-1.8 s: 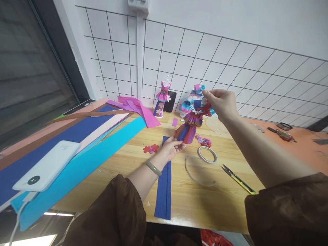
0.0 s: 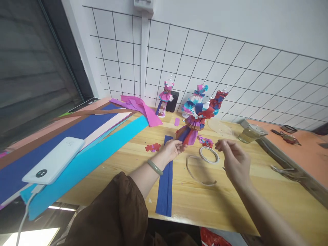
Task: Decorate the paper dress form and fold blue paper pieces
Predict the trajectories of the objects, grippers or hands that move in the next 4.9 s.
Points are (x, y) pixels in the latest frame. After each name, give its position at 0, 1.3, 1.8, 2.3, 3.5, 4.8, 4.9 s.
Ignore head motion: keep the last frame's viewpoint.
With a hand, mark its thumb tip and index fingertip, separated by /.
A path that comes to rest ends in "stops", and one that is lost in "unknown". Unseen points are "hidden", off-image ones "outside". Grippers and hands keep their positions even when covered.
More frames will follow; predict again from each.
strip of white tape: (195, 178) (195, 178) (195, 178) (195, 178) (188, 158) (196, 185) (196, 185)
left hand: (182, 143)/(181, 142) (183, 144)/(182, 142) (183, 144)/(182, 142) (184, 145)/(184, 144) (191, 150)/(190, 147) (207, 171)/(207, 160) (207, 172)/(208, 162)
right hand: (224, 144)/(219, 144) (205, 216)/(191, 196) unknown

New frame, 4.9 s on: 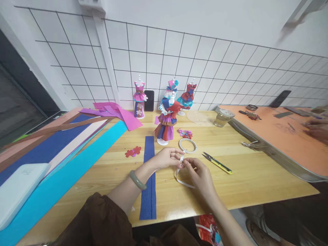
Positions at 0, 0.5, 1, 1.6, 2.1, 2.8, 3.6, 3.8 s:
strip of white tape: (178, 180) (177, 180) (177, 180) (176, 181) (176, 181) (176, 181) (176, 187) (175, 187)
left hand: (184, 165)/(186, 155) (184, 169)/(187, 160) (183, 170)/(187, 160) (183, 172)/(188, 162) (181, 170)/(188, 162) (181, 169)/(186, 160) stops
right hand: (186, 161)/(182, 162) (186, 161)/(185, 165) (185, 165)/(184, 168) (185, 162)/(182, 167) (185, 165)/(184, 168) (190, 165)/(186, 165) (192, 171)/(186, 165) (208, 164)/(207, 159)

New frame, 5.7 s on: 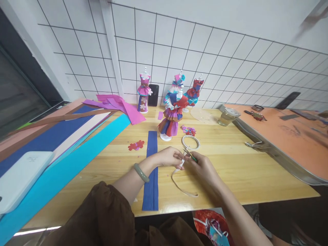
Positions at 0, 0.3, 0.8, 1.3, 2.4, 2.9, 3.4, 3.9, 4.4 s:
yellow and black thread snips: hidden (201, 150) (194, 161) (194, 157) (193, 162) (193, 161) (194, 159) (192, 160) (190, 160)
left hand: (185, 165)/(188, 163) (186, 164)/(187, 161) (186, 162)/(187, 157) (187, 163)/(188, 159) (185, 165)/(186, 158) (185, 166)/(185, 160) (185, 165)/(186, 155) stops

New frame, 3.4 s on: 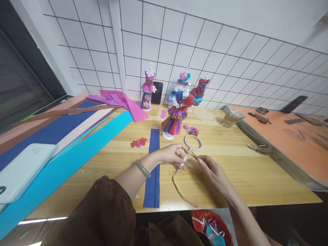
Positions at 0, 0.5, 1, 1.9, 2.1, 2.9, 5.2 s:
strip of white tape: (176, 187) (175, 186) (174, 186) (174, 186) (184, 189) (172, 188) (200, 182)
yellow and black thread snips: (197, 159) (196, 160) (193, 160) (195, 166) (193, 169) (206, 172) (228, 164)
left hand: (188, 165)/(189, 155) (188, 166)/(190, 155) (187, 167)/(190, 157) (185, 162)/(190, 146) (189, 158)/(188, 146) (188, 162)/(188, 147) (185, 151)/(182, 139)
right hand: (199, 162)/(196, 160) (197, 161)/(195, 164) (195, 159)/(195, 165) (195, 169)/(194, 163) (193, 172)/(192, 165) (201, 172)/(203, 166) unknown

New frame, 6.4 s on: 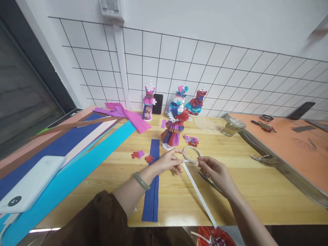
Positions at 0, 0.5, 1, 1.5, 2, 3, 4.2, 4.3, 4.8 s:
strip of white tape: (199, 194) (194, 195) (184, 197) (177, 196) stops
small pink paper flower: (140, 154) (140, 154) (140, 154) (150, 152) (169, 149) stops
left hand: (184, 162)/(184, 154) (183, 162)/(183, 154) (180, 162)/(182, 155) (156, 146)/(157, 145) (168, 145)/(161, 138) (166, 146)/(164, 140) (166, 144)/(164, 138) stops
right hand: (200, 162)/(197, 161) (185, 153)/(183, 155) (187, 153)/(185, 155) (187, 155)/(184, 151) (183, 157)/(180, 153) (171, 149)/(167, 145) (168, 153)/(167, 143) stops

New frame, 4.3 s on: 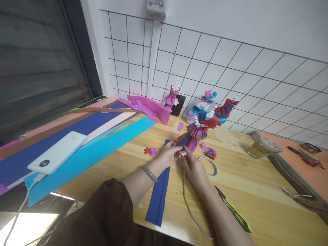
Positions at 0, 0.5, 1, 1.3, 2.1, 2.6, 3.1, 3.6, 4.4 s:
small pink paper flower: (183, 152) (183, 153) (183, 153) (185, 153) (186, 152) (186, 154) (187, 156) (181, 160) (181, 160)
left hand: (183, 147)/(181, 141) (183, 146)/(181, 141) (185, 148)/(180, 140) (185, 148)/(181, 140) (184, 148)/(181, 141) (181, 147)/(177, 140) (154, 145)/(153, 141) (153, 152)/(154, 152) unknown
right hand: (184, 158)/(183, 147) (184, 159)/(186, 147) (183, 159)/(184, 147) (187, 155)/(186, 146) (192, 154)/(189, 148) (195, 153)/(191, 149) (191, 156)/(187, 154) (185, 161)/(181, 159) (184, 162)/(180, 160)

